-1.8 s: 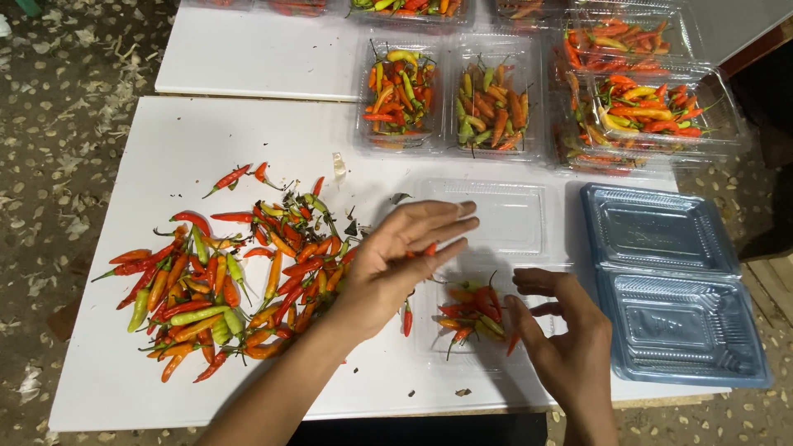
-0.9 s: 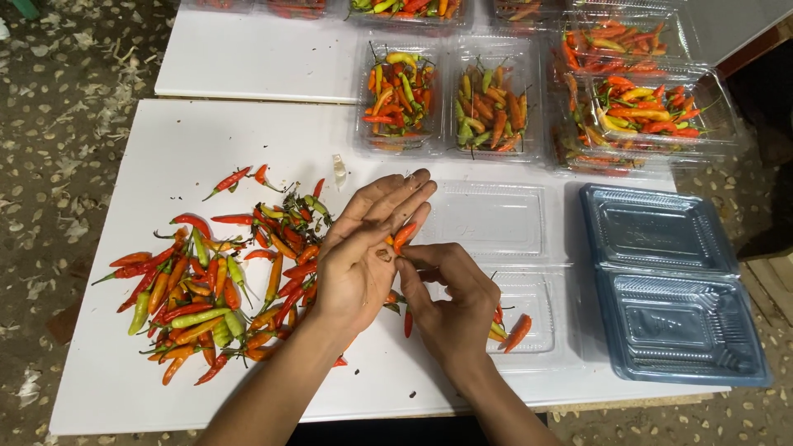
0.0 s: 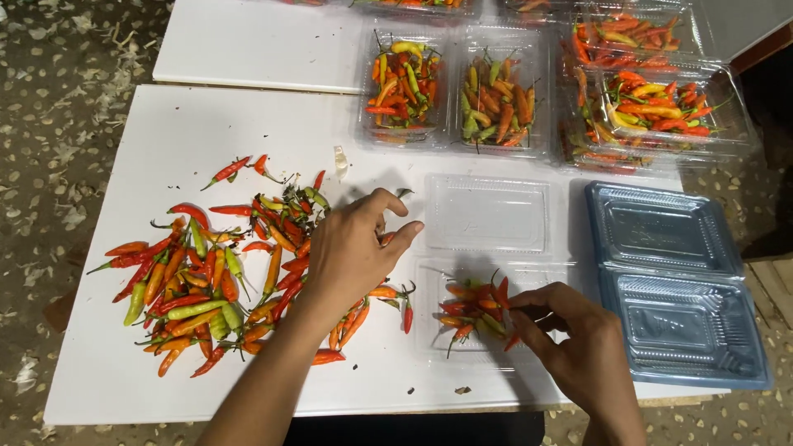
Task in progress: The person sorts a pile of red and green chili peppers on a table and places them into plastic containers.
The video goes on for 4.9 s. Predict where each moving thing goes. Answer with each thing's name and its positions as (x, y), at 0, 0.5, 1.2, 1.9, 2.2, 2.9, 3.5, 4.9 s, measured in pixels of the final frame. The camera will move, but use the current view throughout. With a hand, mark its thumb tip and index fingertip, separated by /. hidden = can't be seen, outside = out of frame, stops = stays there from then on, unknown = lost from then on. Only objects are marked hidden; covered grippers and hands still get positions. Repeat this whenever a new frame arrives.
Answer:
curved red chili: (190, 211) (190, 211) (205, 200) (171, 177) (221, 167) (290, 186) (493, 263) (512, 276)
red chili with green stem: (230, 170) (230, 170) (230, 170) (230, 170) (240, 165) (319, 181) (459, 247) (430, 208)
small red chili: hidden hidden hidden hidden hidden hidden (440, 245) (405, 217)
left hand: (418, 226)/(399, 214) (392, 234)/(395, 207) (198, 207)/(201, 194) (164, 191)/(178, 165) (210, 175)/(219, 164) (299, 202)/(308, 183) (461, 262)/(461, 246) (425, 230)/(429, 215)
right hand: (518, 318)/(511, 306) (518, 320)/(516, 310) (535, 309)/(536, 294) (532, 307)/(529, 293) (531, 308)/(530, 292) (514, 305)/(511, 283) (496, 264)/(493, 256) (510, 285)/(517, 251)

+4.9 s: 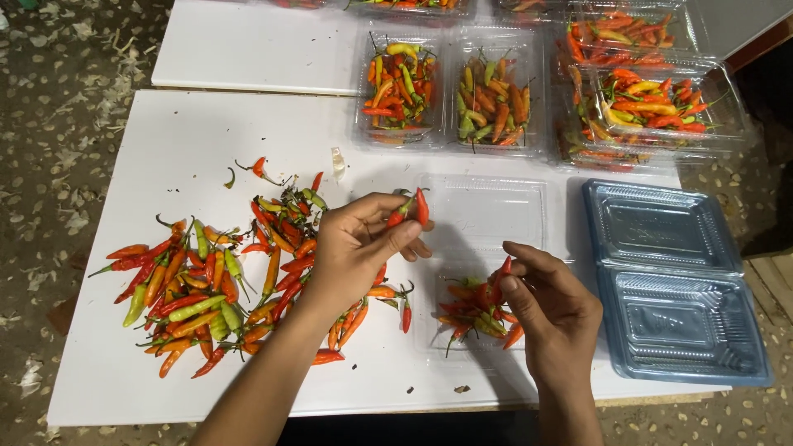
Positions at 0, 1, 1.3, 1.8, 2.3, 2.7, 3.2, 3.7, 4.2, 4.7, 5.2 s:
red chili with green stem: (421, 207) (406, 196) (419, 205) (452, 238) (476, 255) (500, 258) (513, 263) (511, 294) (502, 290) stops
small red chili: (398, 217) (382, 212) (387, 222) (411, 251) (378, 222) hidden hidden hidden hidden hidden hidden
left hand: (418, 229)/(422, 214) (404, 219)/(404, 200) (414, 228)/(414, 204) (442, 253)/(448, 227) (401, 215)/(401, 200) (362, 190)/(379, 188) (423, 236)/(420, 212) (487, 319)/(470, 308) (398, 218)/(407, 203) (353, 273)/(338, 246) (330, 277)/(329, 246)
right hand: (504, 283)/(510, 249) (516, 280)/(519, 252) (511, 284)/(501, 269) (492, 283)/(493, 249) (484, 261)/(481, 259) (507, 264)/(503, 260) (521, 270)/(524, 263) (523, 310)/(527, 297) (524, 301)/(522, 287) stops

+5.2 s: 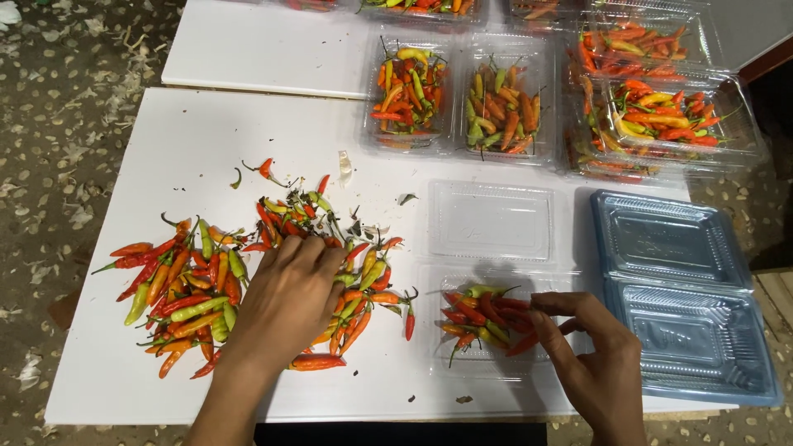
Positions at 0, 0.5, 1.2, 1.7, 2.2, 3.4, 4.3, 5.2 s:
slender red chili: hidden hidden (420, 274) (492, 294) (515, 298) (565, 320) (516, 307) hidden
bunch of green and orange chilies: hidden hidden (390, 263) (421, 273) (422, 270) (485, 322) hidden hidden
left hand: (338, 284)/(338, 252) (336, 272)/(352, 245) (384, 278)/(389, 252) (415, 292)/(424, 266) (415, 280)/(428, 260) (491, 326)/(489, 316) (461, 315)/(464, 292) (382, 275)/(369, 256)
right hand: (536, 317)/(534, 305) (540, 317)/(536, 305) (471, 334)/(476, 288) (492, 304)/(495, 291) (503, 307)/(515, 298) (564, 329)/(568, 321) (534, 328)/(534, 316) (548, 326)/(541, 322)

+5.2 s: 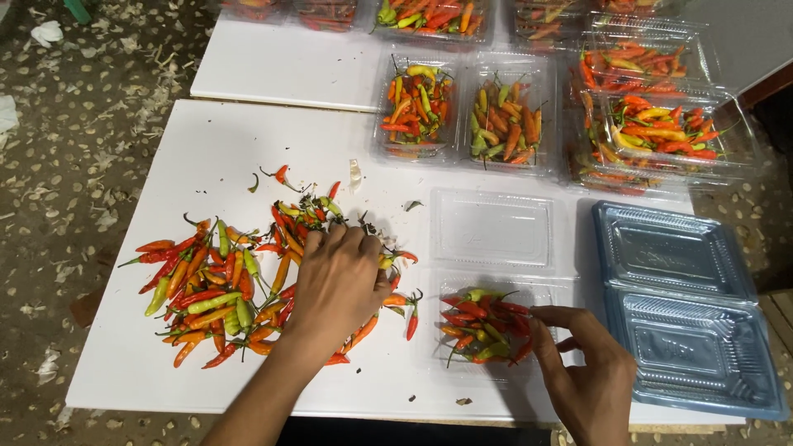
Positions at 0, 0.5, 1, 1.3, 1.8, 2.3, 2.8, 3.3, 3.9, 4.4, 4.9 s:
clear clamshell container with chilies: (497, 276) (497, 276) (497, 276) (497, 276) (497, 276) (497, 276) (491, 273) (484, 284) (481, 294) (471, 305) (476, 159)
yellow-green chili: (384, 261) (436, 315) (462, 314) (469, 311) (477, 311) (476, 303) (476, 296) (476, 296) hidden hidden hidden
left hand: (380, 272)/(368, 254) (430, 316)/(442, 298) (456, 319)/(463, 306) (461, 326)/(469, 299) (464, 320)/(474, 298) (484, 302)/(492, 292) (429, 252)/(431, 218) (423, 240)/(413, 205) (402, 236)/(409, 221) (393, 282)/(398, 264) (368, 149)/(356, 128)
right hand: (537, 322)/(531, 319) (486, 324)/(486, 287) (476, 310)/(476, 309) (487, 308)/(484, 307) (543, 305)/(538, 298) (571, 344)/(568, 332) (538, 388)/(527, 367) (555, 381)/(548, 360) (554, 421)/(577, 403) (529, 418)/(538, 432) (591, 240)/(588, 255)

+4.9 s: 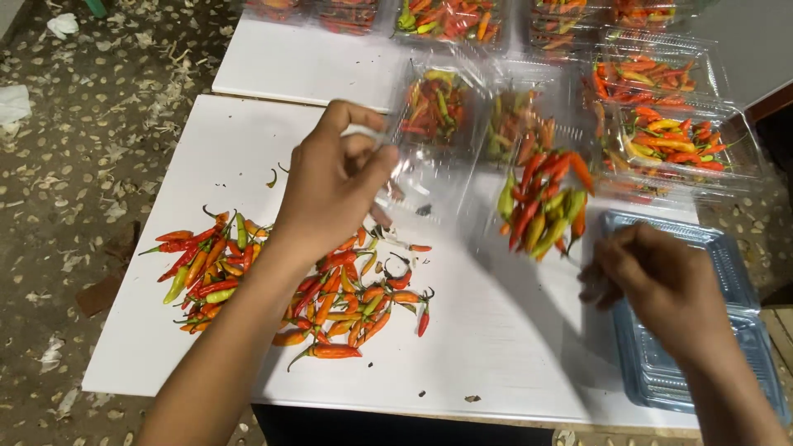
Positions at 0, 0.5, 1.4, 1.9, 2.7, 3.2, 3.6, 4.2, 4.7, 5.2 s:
clear clamshell container with chilies: (496, 167) (485, 115) stops
stack of bluish empty clamshell containers: (685, 307) (685, 307) (685, 307) (685, 307) (685, 307) (685, 307) (682, 315) (689, 324) stops
left hand: (394, 153)/(383, 133) (412, 87)/(404, 78) (440, 230)/(438, 213) (438, 252)/(438, 237) (436, 256)/(435, 241) stops
right hand: (602, 250)/(599, 264) (590, 116)/(597, 136) (613, 259)/(624, 261) (614, 257)/(621, 265) (617, 251)/(625, 260) (648, 238)/(652, 216) (633, 251)/(648, 225) (651, 250)/(654, 225) (655, 244)/(661, 228) (662, 239)/(658, 224)

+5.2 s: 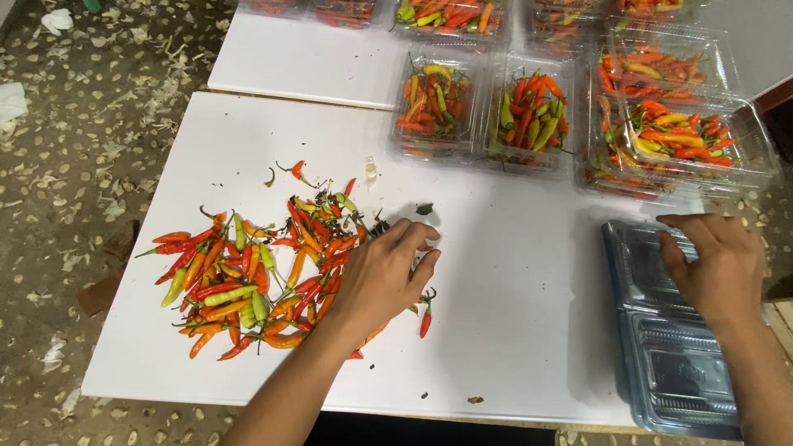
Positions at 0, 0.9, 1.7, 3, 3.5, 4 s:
empty clear clamshell container: hidden (707, 311) (703, 317) hidden hidden (658, 357)
stack of bluish empty clamshell containers: (695, 321) (690, 328) (692, 329) (693, 333) (691, 328) (700, 340)
left hand: (434, 253)/(431, 243) (748, 257)/(704, 264) (749, 274)/(719, 280) (668, 259)/(676, 260) (640, 311)/(631, 308) (637, 238)/(658, 258)
right hand: (668, 235)/(664, 220) (737, 258)/(736, 249) (750, 280)/(758, 265) unknown

